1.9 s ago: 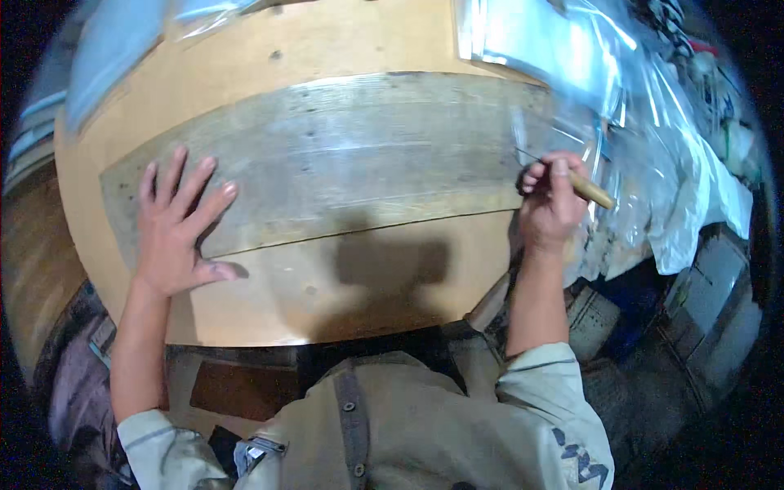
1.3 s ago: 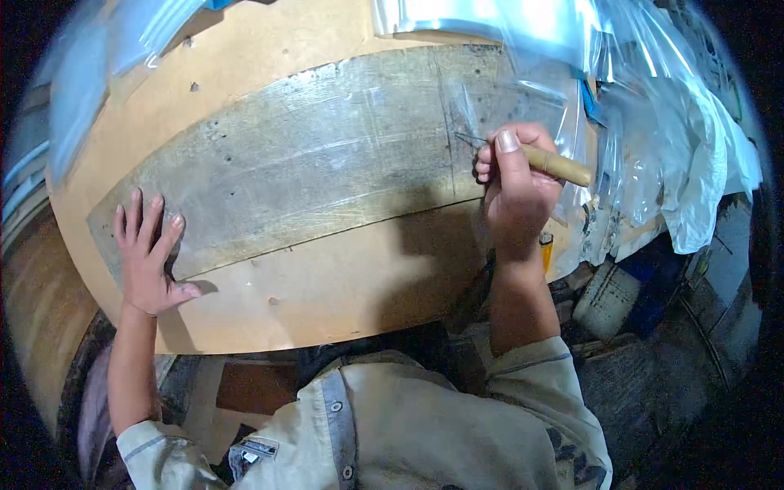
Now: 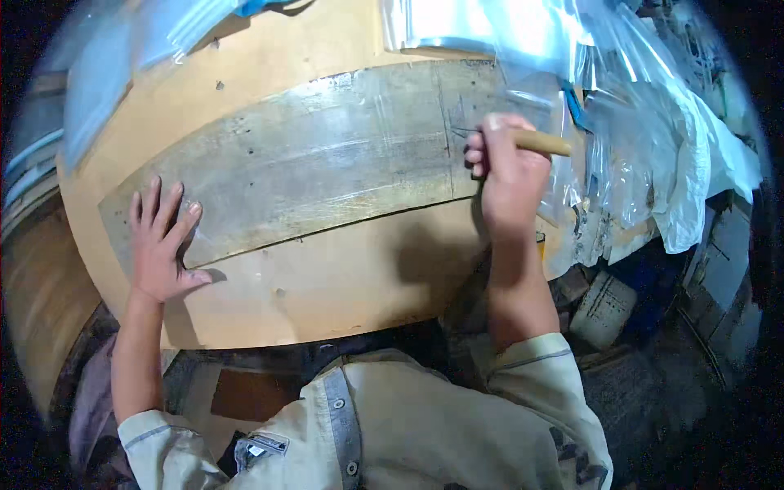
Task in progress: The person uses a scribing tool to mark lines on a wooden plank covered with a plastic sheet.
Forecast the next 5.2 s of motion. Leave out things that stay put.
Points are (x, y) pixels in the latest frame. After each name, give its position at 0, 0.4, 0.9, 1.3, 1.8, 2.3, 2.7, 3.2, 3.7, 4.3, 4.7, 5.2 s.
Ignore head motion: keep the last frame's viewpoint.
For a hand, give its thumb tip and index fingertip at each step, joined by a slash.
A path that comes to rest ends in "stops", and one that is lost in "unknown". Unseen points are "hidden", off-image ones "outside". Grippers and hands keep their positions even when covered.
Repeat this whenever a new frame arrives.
wooden-handled scribing tool: (517, 138) (507, 151) (477, 154) (523, 166) (493, 152) (472, 150) (467, 145) (465, 142) (538, 152) (525, 173) (511, 171) (507, 166)
long clear plastic strip: (325, 157) (294, 166) (316, 151) (305, 160) (279, 170) (269, 173) (270, 168) (274, 164) (325, 158) stops
left hand: (216, 275)/(197, 203) (182, 282)/(158, 222) (321, 238)/(310, 160) (273, 252)/(259, 192) (242, 268)/(210, 224) (231, 260)/(188, 224) (234, 255)/(180, 224) (232, 253)/(178, 221) (210, 259)/(163, 225) (204, 260)/(160, 225) stops
right hand: (488, 122)/(484, 127) (477, 129)/(474, 130) (445, 139)/(444, 139) (499, 140)/(493, 135) (472, 136)/(467, 129) (454, 138)/(449, 126) (450, 135)/(445, 121) (446, 131)/(443, 118) (517, 131)/(512, 126) (498, 154)/(495, 150) (478, 153)/(476, 150) (474, 150)/(474, 147)

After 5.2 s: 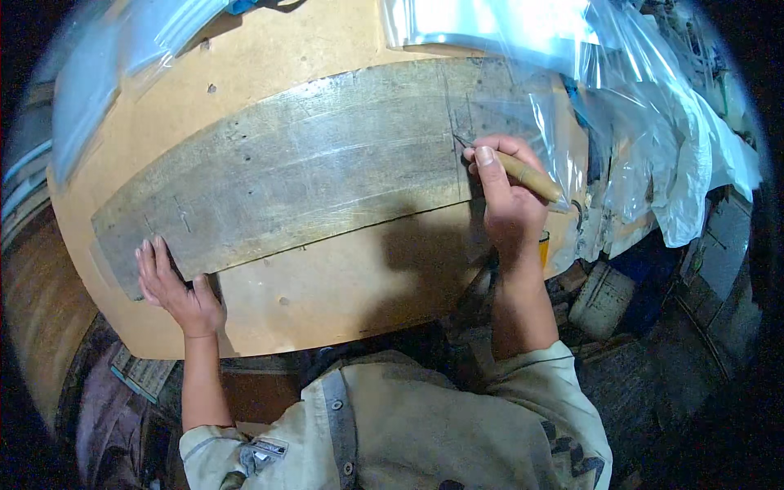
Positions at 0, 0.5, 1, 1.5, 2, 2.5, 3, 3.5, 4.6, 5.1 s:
wooden-handled scribing tool: (512, 167) (535, 146) (508, 152) (517, 158) (503, 150) (500, 150) (491, 147) (490, 146) (521, 163) (515, 159)
long clear plastic strip: (321, 159) (320, 153) (306, 159) (311, 164) (281, 181) (271, 183) (264, 183) (259, 183) (318, 169) (318, 169)
left hand: (203, 271)/(155, 237) (201, 265)/(156, 236) (149, 290)/(121, 273) (307, 273)/(272, 213) (239, 275)/(197, 237) (238, 263)/(181, 240) (233, 260)/(174, 239) (230, 266)/(168, 240) unknown
right hand: (479, 150)/(479, 147) (509, 127)/(502, 126) (476, 133)/(468, 132) (489, 137)/(484, 134) (477, 136)/(470, 126) (477, 135)/(467, 123) (467, 134)/(457, 121) (466, 133)/(455, 118) (493, 145)/(490, 144) (484, 143)/(481, 143)

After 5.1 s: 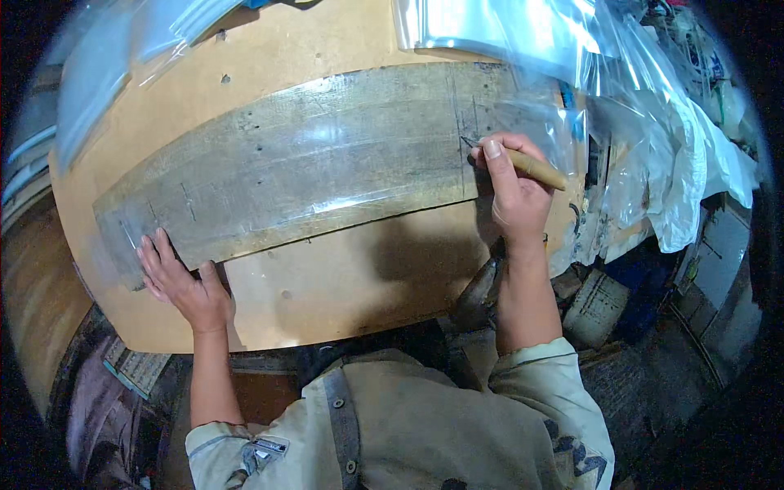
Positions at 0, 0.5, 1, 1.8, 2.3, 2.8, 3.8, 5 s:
wooden-handled scribing tool: (518, 160) (516, 149) (519, 152) (518, 149) (509, 150) (526, 149) (523, 150) (528, 97)
long clear plastic strip: (328, 164) (328, 164) (328, 164) (324, 157) (321, 159) (317, 150) (271, 186) (329, 154)
right hand: (488, 144)/(485, 144) (489, 133)/(483, 135) (492, 133)/(485, 136) (493, 132)/(487, 132) (481, 134)/(476, 138) (500, 129)/(494, 131) (502, 132)/(497, 130) (502, 87)/(517, 83)

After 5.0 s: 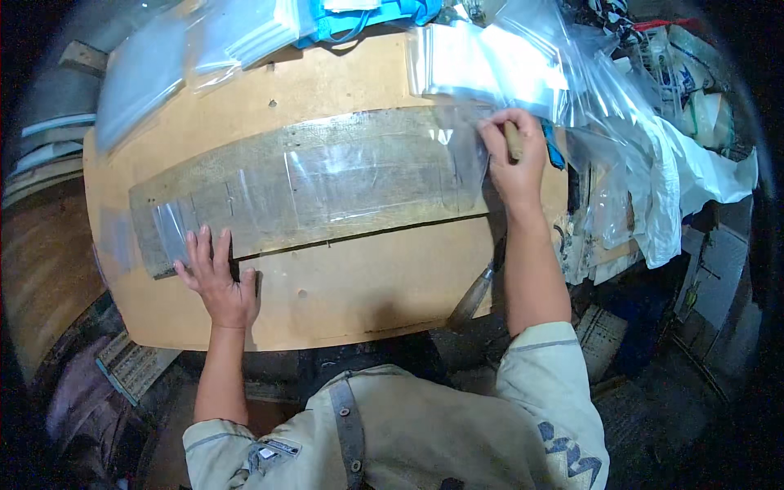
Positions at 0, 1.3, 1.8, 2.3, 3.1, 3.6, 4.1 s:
wooden-handled scribing tool: (510, 132) (520, 183) (508, 178) (510, 177) (521, 187) (511, 188) (503, 186)
long clear plastic strip: (349, 178) (294, 196) (280, 197) (278, 198) (351, 180) stops
left hand: (254, 264)/(225, 230) (262, 265)/(229, 231) (262, 262)/(214, 232) (262, 262)/(215, 229) (242, 258)/(202, 227) stops
right hand: (488, 126)/(500, 122) (509, 156)/(488, 149) (506, 160)/(483, 153) (506, 159)/(483, 152) (504, 164)/(495, 166) (496, 165)/(487, 172) (486, 166)/(479, 175)

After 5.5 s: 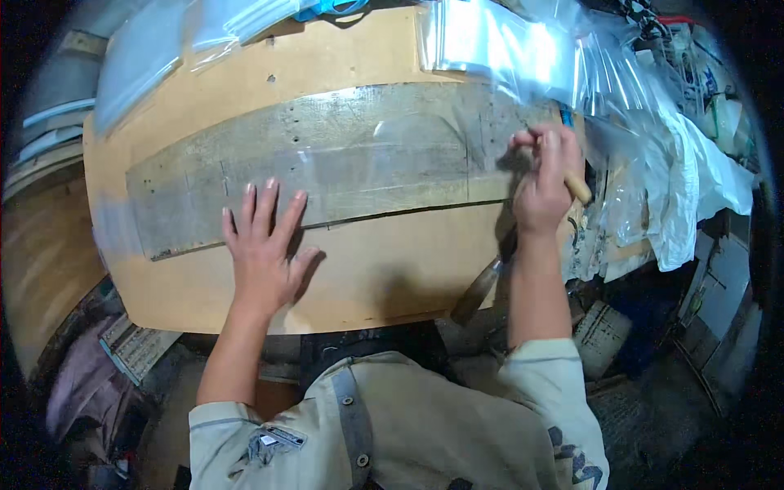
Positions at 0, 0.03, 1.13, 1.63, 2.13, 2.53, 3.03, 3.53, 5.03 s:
wooden-handled scribing tool: (560, 171) (568, 162) (533, 88) (586, 196) (522, 194) (526, 181) (523, 173) (525, 173) (530, 180)
long clear plastic strip: (349, 175) (356, 174) (335, 162) (346, 178) (295, 186) (279, 180) (271, 171) (271, 168) (352, 158)
left hand: (318, 247)/(301, 195) (315, 247)/(298, 196) (251, 251)/(229, 212) (249, 251)/(230, 211) (254, 248)/(227, 210) (251, 243)/(212, 206) (247, 238)/(201, 207) (247, 239)/(205, 204) (230, 236)/(191, 203)
right hand: (534, 140)/(522, 140) (542, 129)/(530, 128) (512, 75)/(524, 73) (565, 175)/(574, 174) (506, 172)/(493, 167) (514, 161)/(497, 152) (512, 154)/(498, 145) (511, 154)/(499, 145) (514, 155)/(503, 152)

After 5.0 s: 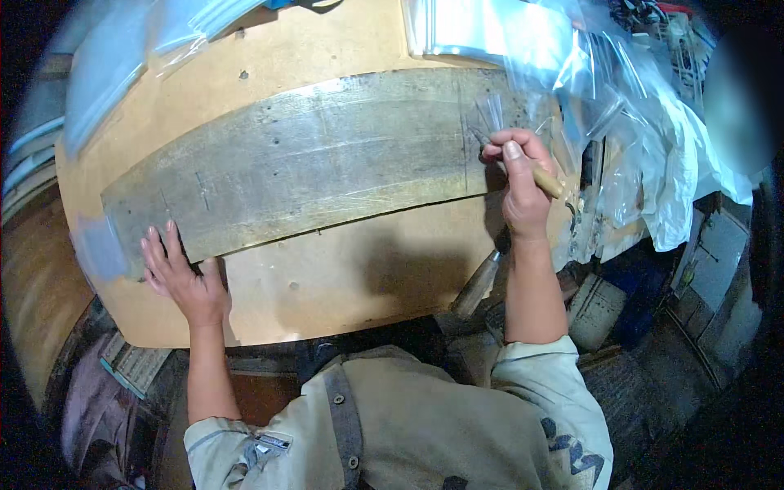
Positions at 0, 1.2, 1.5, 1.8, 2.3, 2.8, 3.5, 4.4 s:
wooden-handled scribing tool: (527, 168) (514, 152) (562, 152) (512, 175) (511, 172) (541, 158) (541, 170) (529, 174)
long clear plastic strip: (333, 163) (333, 163) (335, 160) (316, 148) (309, 155) (294, 181) (277, 184) (261, 178)
left hand: (212, 252)/(168, 222) (211, 251)/(168, 223) (210, 251)/(169, 222) (160, 270)/(132, 251) (349, 251)/(325, 183) (262, 274)/(241, 225) (246, 267)/(210, 224) (264, 262)/(217, 219)
right hand: (509, 143)/(496, 139) (497, 131)/(481, 140) (548, 119)/(530, 115) (491, 153)/(482, 144) (486, 141)/(476, 130) (523, 126)/(508, 111) (525, 143)/(511, 127) (520, 148)/(503, 133)

